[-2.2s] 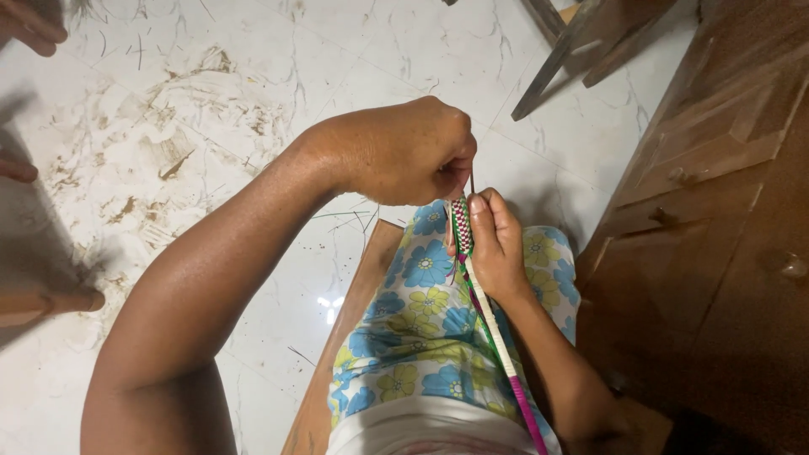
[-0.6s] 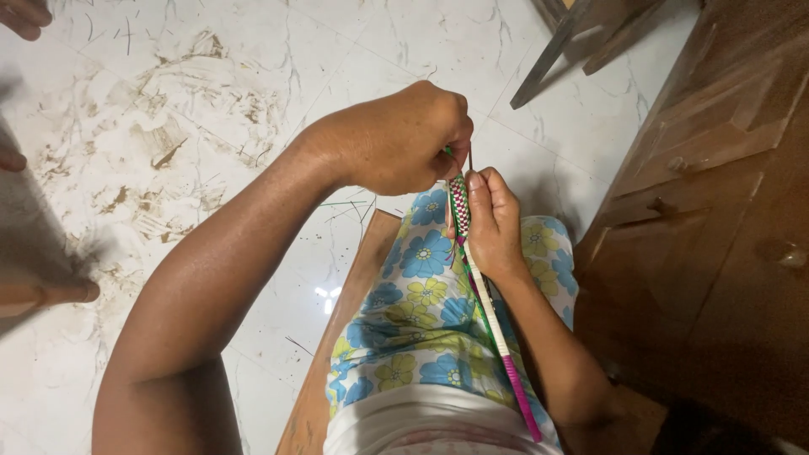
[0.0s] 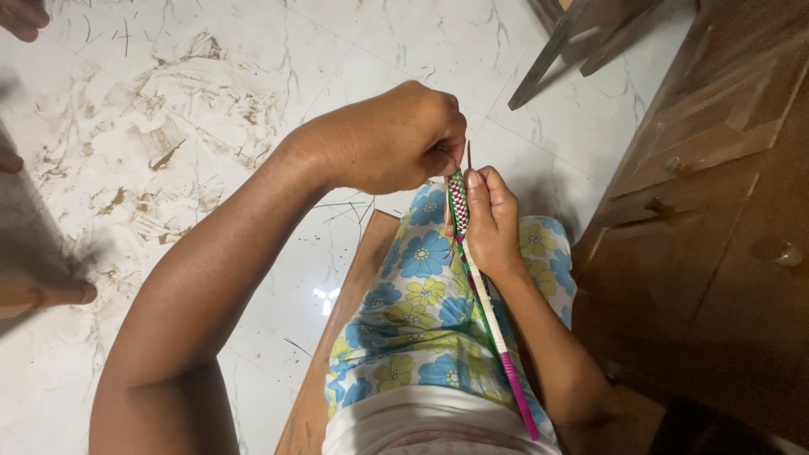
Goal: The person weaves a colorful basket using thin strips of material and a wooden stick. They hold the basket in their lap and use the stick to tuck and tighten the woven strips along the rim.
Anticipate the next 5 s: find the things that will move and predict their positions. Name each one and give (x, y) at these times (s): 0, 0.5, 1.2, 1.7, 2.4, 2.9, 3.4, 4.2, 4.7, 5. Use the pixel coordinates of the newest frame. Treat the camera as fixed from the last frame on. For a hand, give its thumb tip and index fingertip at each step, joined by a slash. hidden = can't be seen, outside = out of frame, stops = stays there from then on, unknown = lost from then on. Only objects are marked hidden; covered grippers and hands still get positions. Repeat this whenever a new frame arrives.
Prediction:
thin wooden stick: (469, 161) (471, 159) (480, 154) (489, 151) (489, 190) hidden hidden hidden hidden hidden
left hand: (449, 157)/(446, 165) (447, 161)/(453, 165) (462, 155)/(460, 163) (485, 190)/(467, 144) (471, 184)/(460, 151) (472, 193)/(466, 162) (426, 116)/(458, 160) (437, 123)/(442, 142) (448, 140)/(444, 134) (454, 141)/(447, 135)
right hand: (474, 175)/(459, 192) (474, 175)/(458, 191) (486, 168)/(469, 183) (489, 159)/(473, 178) (483, 197)/(490, 219) (483, 189)/(489, 206) (481, 178)/(484, 200) (474, 171)/(473, 191) stops

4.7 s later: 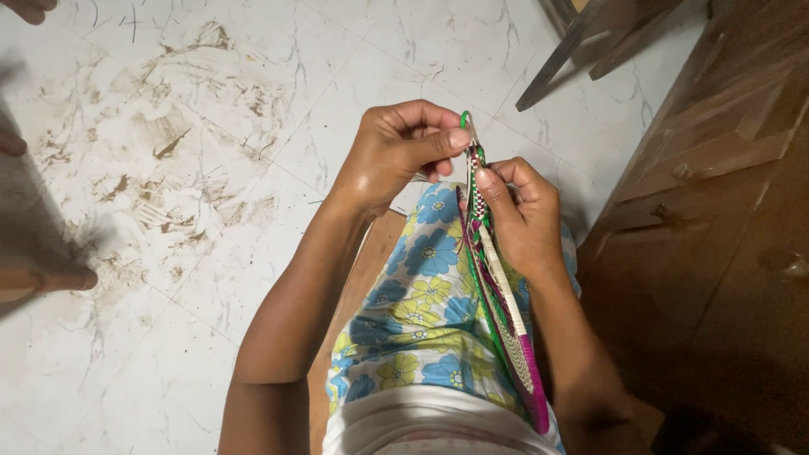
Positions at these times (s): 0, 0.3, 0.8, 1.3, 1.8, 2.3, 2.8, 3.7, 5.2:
colorful round woven basket piece with handle: (499, 297) (498, 297) (497, 294) (496, 295) (495, 295) (493, 298) (490, 299) (490, 297) (495, 250)
thin wooden stick: hidden hidden hidden hidden hidden (493, 165) (482, 159) (487, 157) (554, 100)
left hand: (466, 137)/(461, 131) (472, 138)/(465, 133) (472, 132)/(467, 127) (469, 136)/(463, 134) (470, 136)/(463, 135) (462, 145)/(454, 145) (463, 151)/(452, 151) (470, 146)/(456, 145) (487, 123)/(479, 106)
right hand: (484, 170)/(484, 190) (485, 170)/(485, 190) (480, 175)/(485, 202) (477, 179)/(483, 204) (476, 183)/(484, 207) (491, 176)/(473, 197) (482, 173)/(469, 192) (487, 170)/(472, 188) (547, 115)/(539, 138)

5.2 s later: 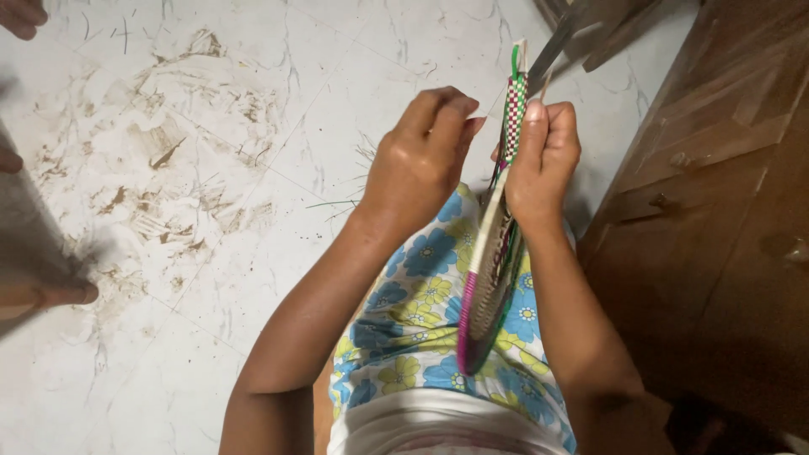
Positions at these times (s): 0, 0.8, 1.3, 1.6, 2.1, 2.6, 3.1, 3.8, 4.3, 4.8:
colorful round woven basket piece with handle: (490, 246) (480, 255) (477, 258) (483, 259) (483, 254) (508, 256) (521, 255) (526, 254) (518, 257) (506, 259)
thin wooden stick: (544, 92) (520, 116) (524, 120) (533, 123) (559, 125) (599, 108) (651, 85) hidden hidden (608, 166)
left hand: (477, 119)/(467, 102) (481, 114)/(477, 106) (495, 117)/(491, 118) (499, 152)/(486, 156) (531, 147)/(521, 141) (558, 172)/(552, 176) (561, 185)/(548, 197) (584, 140)/(579, 166) (572, 164)/(568, 175) (558, 176)/(555, 183)
right hand: (537, 108)/(530, 132) (513, 131)/(507, 150) (507, 141)/(506, 156) (527, 139)/(518, 159) (556, 143)/(542, 160) (628, 98)/(599, 97) (629, 97)/(614, 119) (640, 94)/(614, 117) (639, 127)/(634, 133) (567, 161)/(566, 165)

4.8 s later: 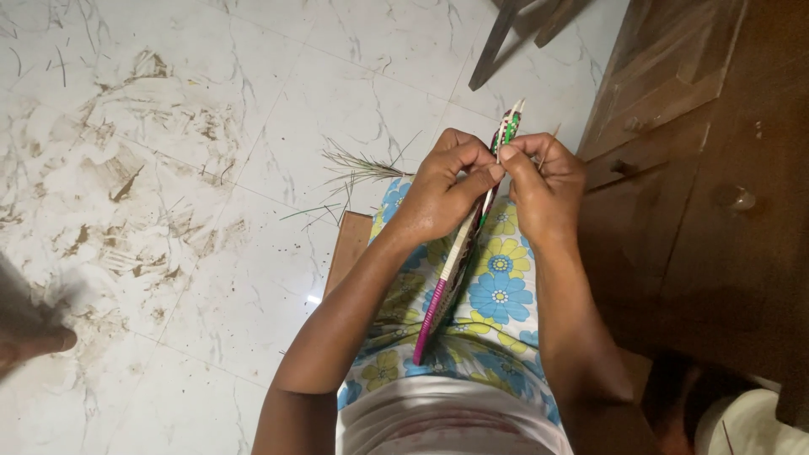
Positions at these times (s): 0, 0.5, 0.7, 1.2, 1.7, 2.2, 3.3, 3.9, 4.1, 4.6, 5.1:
colorful round woven basket piece with handle: (463, 255) (463, 251) (460, 250) (448, 262) (453, 238) (463, 259) (458, 260) stops
thin wooden stick: (547, 150) (539, 141) (535, 151) (520, 166) hidden hidden (511, 177) (502, 180) (500, 175) hidden hidden
left hand: (497, 169)/(497, 176) (498, 190)/(494, 194) (476, 110)/(492, 100) (505, 110)/(517, 105) (500, 65)/(511, 55) (510, 118)/(516, 112) (493, 149)/(488, 141) (486, 144)/(483, 137) (456, 128)/(480, 142) (468, 157)/(473, 135) (466, 154)/(474, 132)
right hand: (509, 151)/(509, 154) (498, 142)/(500, 152) (496, 149)/(499, 160) (490, 158)/(488, 168) (537, 143)/(507, 147) (507, 155)/(497, 186) (478, 160)/(454, 176) (468, 173)/(453, 189) (468, 169)/(455, 191) (458, 177)/(454, 198) (459, 178)/(453, 199)

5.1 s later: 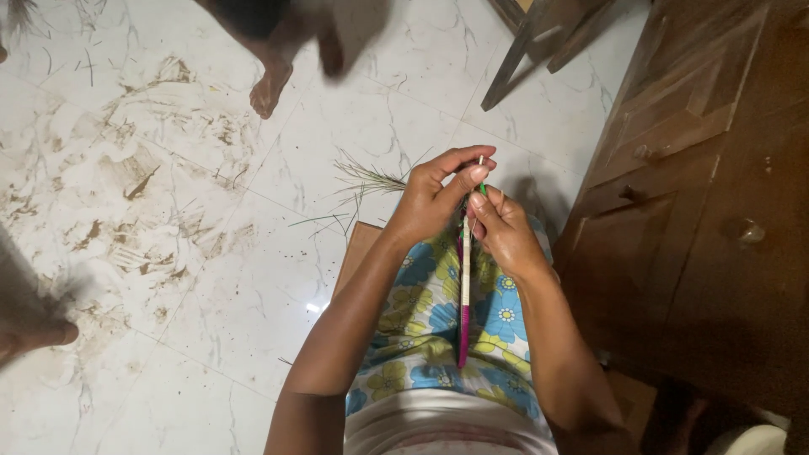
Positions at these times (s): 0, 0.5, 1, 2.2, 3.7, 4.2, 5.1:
colorful round woven basket piece with handle: (465, 277) (469, 274) (473, 275) (519, 301) (515, 294) stops
thin wooden stick: hidden hidden (551, 242) (630, 163) (601, 157) (592, 169) (589, 152)
left hand: (487, 172)/(495, 151) (477, 182)/(500, 152) (499, 192)/(496, 157) (532, 170)/(524, 149) (515, 122)/(522, 132) (512, 124)/(519, 132) (507, 128)/(516, 128)
right hand: (475, 194)/(468, 214) (500, 212)/(496, 219) (555, 217)/(554, 202) (588, 154)/(612, 154) (551, 143)/(567, 147) (539, 144)/(554, 153) (539, 142)/(556, 145)

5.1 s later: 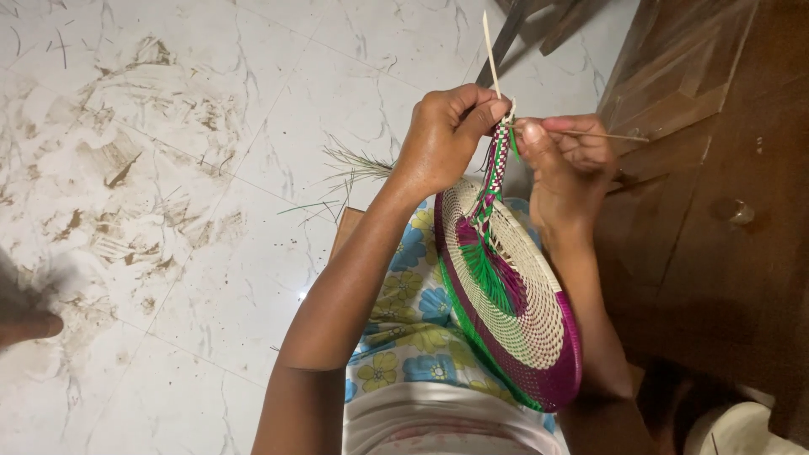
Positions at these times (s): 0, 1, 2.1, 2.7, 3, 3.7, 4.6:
thin wooden stick: (582, 133) (569, 137) (567, 135) (566, 134) (564, 134) (568, 135) (541, 75)
left hand: (497, 108)/(507, 108) (460, 79)/(473, 82) (499, 92)/(527, 82) (470, 101)/(467, 91) (481, 110)/(473, 104) (477, 113)/(474, 109) (485, 119)/(479, 111)
right hand: (531, 123)/(548, 126) (534, 128)/(544, 129) (529, 124)/(533, 124) (532, 122)/(535, 123) (532, 122)/(534, 124) (536, 125)/(537, 125) (498, 127)/(506, 121)

